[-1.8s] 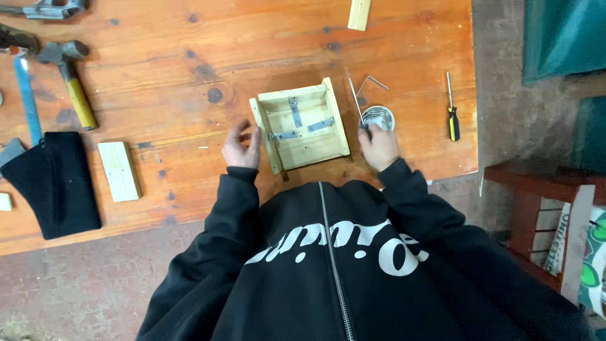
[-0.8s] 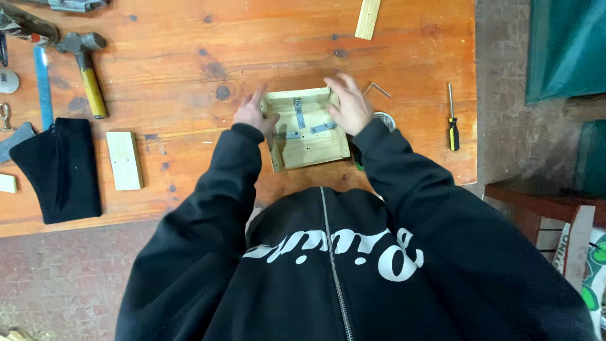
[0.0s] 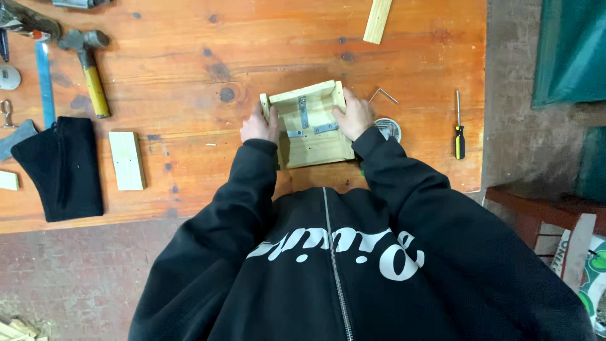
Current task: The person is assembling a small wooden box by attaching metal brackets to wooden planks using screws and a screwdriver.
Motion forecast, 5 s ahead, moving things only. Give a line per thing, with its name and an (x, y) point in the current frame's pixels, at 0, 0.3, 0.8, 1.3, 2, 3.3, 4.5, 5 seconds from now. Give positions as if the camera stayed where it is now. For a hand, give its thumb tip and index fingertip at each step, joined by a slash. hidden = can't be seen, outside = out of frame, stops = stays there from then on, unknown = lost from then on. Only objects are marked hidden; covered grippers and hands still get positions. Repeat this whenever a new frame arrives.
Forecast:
wooden box with metal brackets: (307, 125) (308, 111) (309, 102) (308, 99) (310, 88) (314, 78) stops
short wooden plank with holes: (126, 161) (126, 161) (126, 161) (126, 161) (126, 161) (126, 161) (126, 161) (348, 119)
left hand: (274, 109)/(265, 110) (278, 92)/(265, 90) (283, 77)/(268, 78) (282, 114)/(274, 112) (293, 112)/(275, 101) (307, 139)/(285, 124) (327, 131)/(314, 119) (366, 145)/(341, 126)
right hand: (334, 107)/(344, 90) (335, 91)/(341, 77) (337, 89)/(353, 78) (344, 104)/(352, 97) (343, 93)/(347, 92) (393, 98)/(393, 95) (377, 151)/(374, 147) (384, 140)/(381, 129)

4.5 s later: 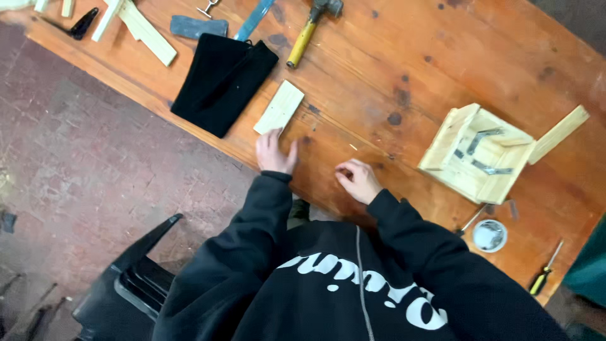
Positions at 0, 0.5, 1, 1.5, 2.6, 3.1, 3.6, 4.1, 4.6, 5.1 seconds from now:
short wooden plank with holes: (279, 109) (325, 135) (340, 164) (321, 165) (299, 160) (305, 162) stops
metal L-bracket: (512, 208) (512, 208) (512, 208) (512, 208) (316, 188) (293, 174) (304, 167) (307, 167) stops
left hand: (294, 143)/(281, 127) (330, 166)/(310, 141) (332, 178)/(322, 169) (319, 165)/(304, 155) (301, 180)/(284, 134) (291, 166)/(286, 154) (293, 161)/(290, 157) (294, 160)/(291, 159) (292, 161)/(291, 159) (301, 180)/(301, 179)
right hand: (338, 175)/(337, 170) (347, 166)/(348, 154) (340, 172)/(346, 160) (327, 174)/(336, 177) (327, 171)/(332, 178) (307, 174)/(313, 158) (313, 169)/(315, 160) (315, 172)/(316, 163) (341, 174)/(344, 168) (349, 160)/(351, 153)

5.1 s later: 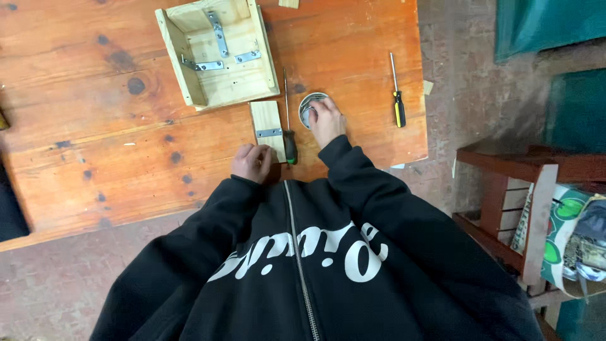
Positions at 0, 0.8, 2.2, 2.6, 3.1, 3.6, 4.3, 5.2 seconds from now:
small metal screw: hidden hidden (279, 114) (267, 130) (271, 129) (271, 129) (273, 130) (278, 127)
left hand: (268, 150)/(267, 149) (267, 148)/(266, 149) (269, 144)/(265, 136) (276, 156)/(265, 136) (277, 157)/(265, 135) (278, 158)/(266, 136) (279, 158)/(266, 136) (278, 129)/(273, 126)
right hand: (310, 112)/(310, 105) (304, 113)/(308, 111) (281, 116)/(279, 110) (267, 128)/(266, 127) (275, 130)/(271, 128) (274, 130)/(271, 128) (270, 133)/(274, 124) (291, 153)/(303, 137)

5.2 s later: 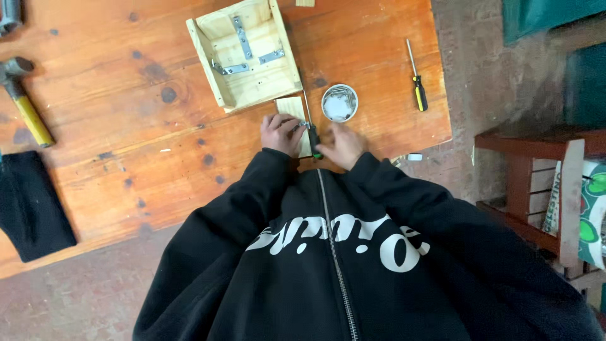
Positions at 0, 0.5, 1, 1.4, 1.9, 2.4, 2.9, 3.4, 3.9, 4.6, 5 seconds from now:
green and black screwdriver: (311, 123) (346, 104) (326, 112) (318, 111) (293, 126) (295, 123) (294, 131) (291, 137) (292, 133) (292, 134) (309, 122)
right hand: (318, 148)/(328, 132) (353, 122)/(353, 105) (322, 111)/(327, 106) (318, 104)/(324, 100) (303, 126)/(300, 114) (313, 119)/(312, 112) (316, 131)/(307, 121) (315, 134)/(304, 126) (308, 131)/(307, 118) (316, 126)/(308, 121) (305, 113)/(315, 108)

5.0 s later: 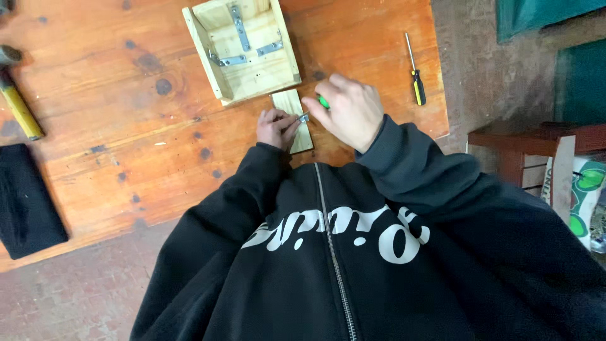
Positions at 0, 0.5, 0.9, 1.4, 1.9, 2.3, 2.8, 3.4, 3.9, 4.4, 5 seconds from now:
green and black screwdriver: (319, 104) (314, 108) (311, 107) (308, 108) (307, 88) (309, 107) (306, 114) (313, 105) hidden hidden hidden
right hand: (309, 101)/(319, 96) (308, 114)/(318, 103) (322, 109)/(309, 97) (317, 112)/(304, 96) (294, 86)/(310, 78) (308, 110)/(311, 101) (314, 123)/(314, 120) (326, 106)/(317, 98) (308, 114)/(305, 108) (310, 114)/(307, 112) (304, 113)/(318, 113)

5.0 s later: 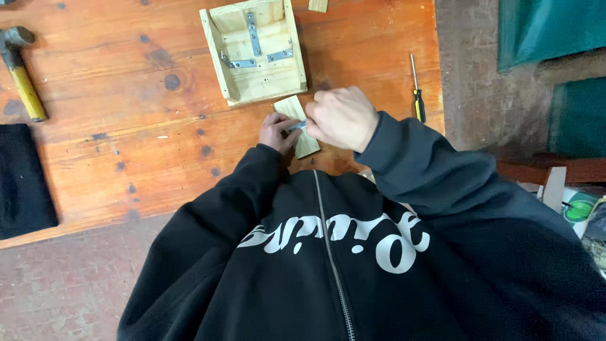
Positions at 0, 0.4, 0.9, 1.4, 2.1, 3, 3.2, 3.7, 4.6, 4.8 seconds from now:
left hand: (301, 130)/(299, 122) (302, 130)/(300, 123) (303, 126)/(300, 121) (304, 126)/(302, 121) (302, 126)/(298, 124) (304, 129)/(299, 123) (300, 128)/(296, 126) (301, 138)/(292, 121) stops
right hand: (310, 120)/(323, 120) (317, 112)/(308, 110) (306, 108)/(320, 111) (311, 107)/(304, 107) (302, 118)/(313, 100) (304, 128)/(313, 119) (293, 126)/(311, 114) (306, 126)/(323, 116) (304, 126)/(308, 121) (301, 117)/(309, 119)

